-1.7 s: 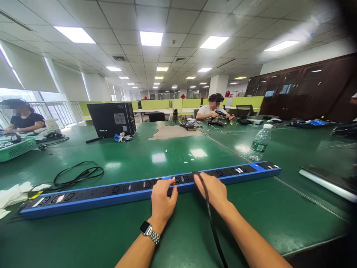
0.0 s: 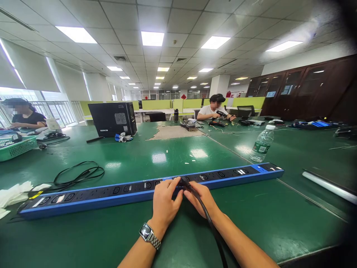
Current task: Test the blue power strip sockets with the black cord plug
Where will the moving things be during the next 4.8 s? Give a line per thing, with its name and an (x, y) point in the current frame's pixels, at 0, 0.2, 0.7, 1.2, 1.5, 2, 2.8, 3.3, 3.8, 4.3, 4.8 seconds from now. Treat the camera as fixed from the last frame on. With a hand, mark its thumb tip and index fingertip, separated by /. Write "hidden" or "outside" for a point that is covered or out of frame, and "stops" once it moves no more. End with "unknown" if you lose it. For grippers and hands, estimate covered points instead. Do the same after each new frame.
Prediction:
black power cord with plug: (184, 182) (181, 181) (176, 186) (130, 176) (129, 183) (138, 184) (139, 187) (147, 179) (167, 179) (170, 183) (169, 181)
left hand: (180, 190)/(180, 178) (179, 190)/(178, 176) (174, 189)/(177, 181) (134, 173)/(134, 170) (135, 180)/(135, 177) (142, 183)/(143, 176) (142, 189)/(143, 178) (152, 179)/(151, 172) (170, 179)/(168, 174) (173, 185)/(170, 173) (167, 185)/(169, 175)
right hand: (184, 191)/(183, 192) (183, 196)/(182, 196) (187, 200)/(182, 199) (187, 192)/(189, 201) (186, 190)/(188, 202) stops

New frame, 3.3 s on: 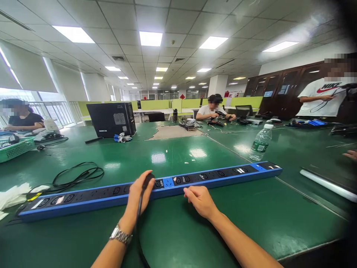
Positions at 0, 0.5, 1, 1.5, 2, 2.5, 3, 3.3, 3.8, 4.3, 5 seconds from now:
black power cord with plug: (148, 179) (167, 179) (171, 183) (170, 181) (175, 183) (182, 189) (192, 177) (200, 175) (198, 175) (197, 177) (184, 180)
left hand: (153, 179)/(151, 172) (170, 179)/(168, 174) (173, 185)/(170, 173) (167, 185)/(169, 175) (174, 187)/(175, 177) (184, 194)/(184, 181) (182, 191)/(181, 179) (178, 189)/(179, 178) (178, 189)/(179, 180) (178, 190)/(180, 182) (179, 191)/(180, 176)
right hand: (185, 189)/(187, 202) (185, 189)/(187, 202) (184, 190)/(187, 203) (185, 189)/(187, 202) (188, 183)/(186, 197) (187, 183)/(188, 196) (197, 176)/(195, 185) (203, 172)/(204, 180) (201, 174)/(205, 181) (199, 173)/(204, 182) (191, 181)/(191, 192)

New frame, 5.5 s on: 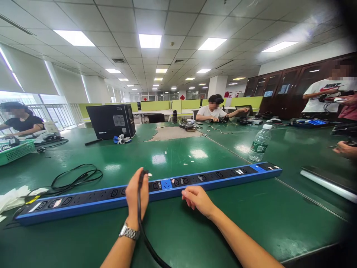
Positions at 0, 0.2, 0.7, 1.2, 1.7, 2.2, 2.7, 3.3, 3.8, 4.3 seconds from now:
black power cord with plug: (143, 175) (127, 182) (132, 187) (134, 189) (162, 180) (163, 182) (169, 184) (166, 178) (198, 175) (196, 176)
left hand: (145, 175)/(143, 169) (133, 179)/(130, 176) (137, 184)/(135, 179) (137, 189)/(137, 180) (165, 181)/(163, 174) (167, 181)/(166, 176) (168, 185)/(170, 175) (167, 190)/(164, 178) (170, 190)/(164, 179) (171, 190)/(165, 180)
right hand: (181, 192)/(184, 201) (180, 192)/(183, 201) (179, 192)/(183, 202) (178, 193)/(183, 203) (178, 192)/(182, 203) (178, 192)/(183, 204) (176, 179)/(176, 195) (166, 175)/(170, 185) (202, 172)/(204, 179) (199, 172)/(202, 181)

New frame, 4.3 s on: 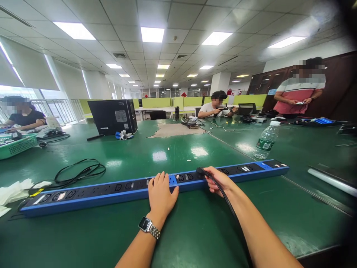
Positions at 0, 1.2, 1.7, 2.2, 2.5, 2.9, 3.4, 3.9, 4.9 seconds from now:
black power cord with plug: (201, 172) (200, 175) (178, 181) (135, 179) (135, 181) (137, 181) (135, 182) (133, 181) (133, 181)
left hand: (175, 186)/(169, 176) (175, 186)/(169, 175) (179, 186)/(176, 168) (140, 175)/(137, 173) (140, 178)/(138, 175) (141, 179)/(140, 176) (141, 180)/(139, 177) (138, 177)/(139, 177) (138, 176)/(137, 174)
right hand: (203, 169)/(207, 178) (202, 172)/(205, 181) (183, 179)/(185, 190) (177, 184)/(181, 197) stops

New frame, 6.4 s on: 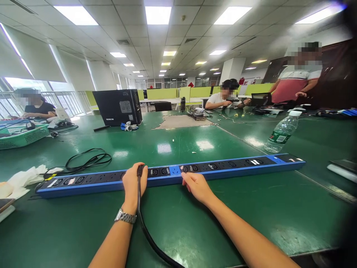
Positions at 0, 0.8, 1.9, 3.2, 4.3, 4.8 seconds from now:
black power cord with plug: (140, 170) (142, 171) (173, 166) (201, 161) (193, 168) (174, 170)
left hand: (145, 167)/(145, 165) (147, 168)/(147, 164) (177, 166)/(175, 160) (179, 173)/(178, 162) (182, 177)/(181, 161) (174, 173)/(174, 161)
right hand: (182, 173)/(184, 186) (182, 174)/(185, 187) (190, 167)/(190, 180) (205, 158)/(203, 170) (198, 163)/(198, 177) (191, 167)/(192, 181)

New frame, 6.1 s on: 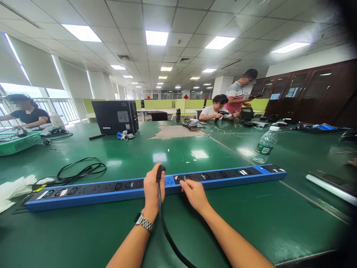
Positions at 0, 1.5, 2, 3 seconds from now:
black power cord with plug: (161, 170) (168, 176) (169, 179) (202, 173)
left hand: (161, 173)/(160, 165) (169, 178)/(169, 171) (167, 181)/(170, 172) (177, 183)/(178, 174)
right hand: (180, 181)/(183, 193) (179, 181)/(182, 193) (177, 181)/(178, 194) (204, 168)/(207, 178)

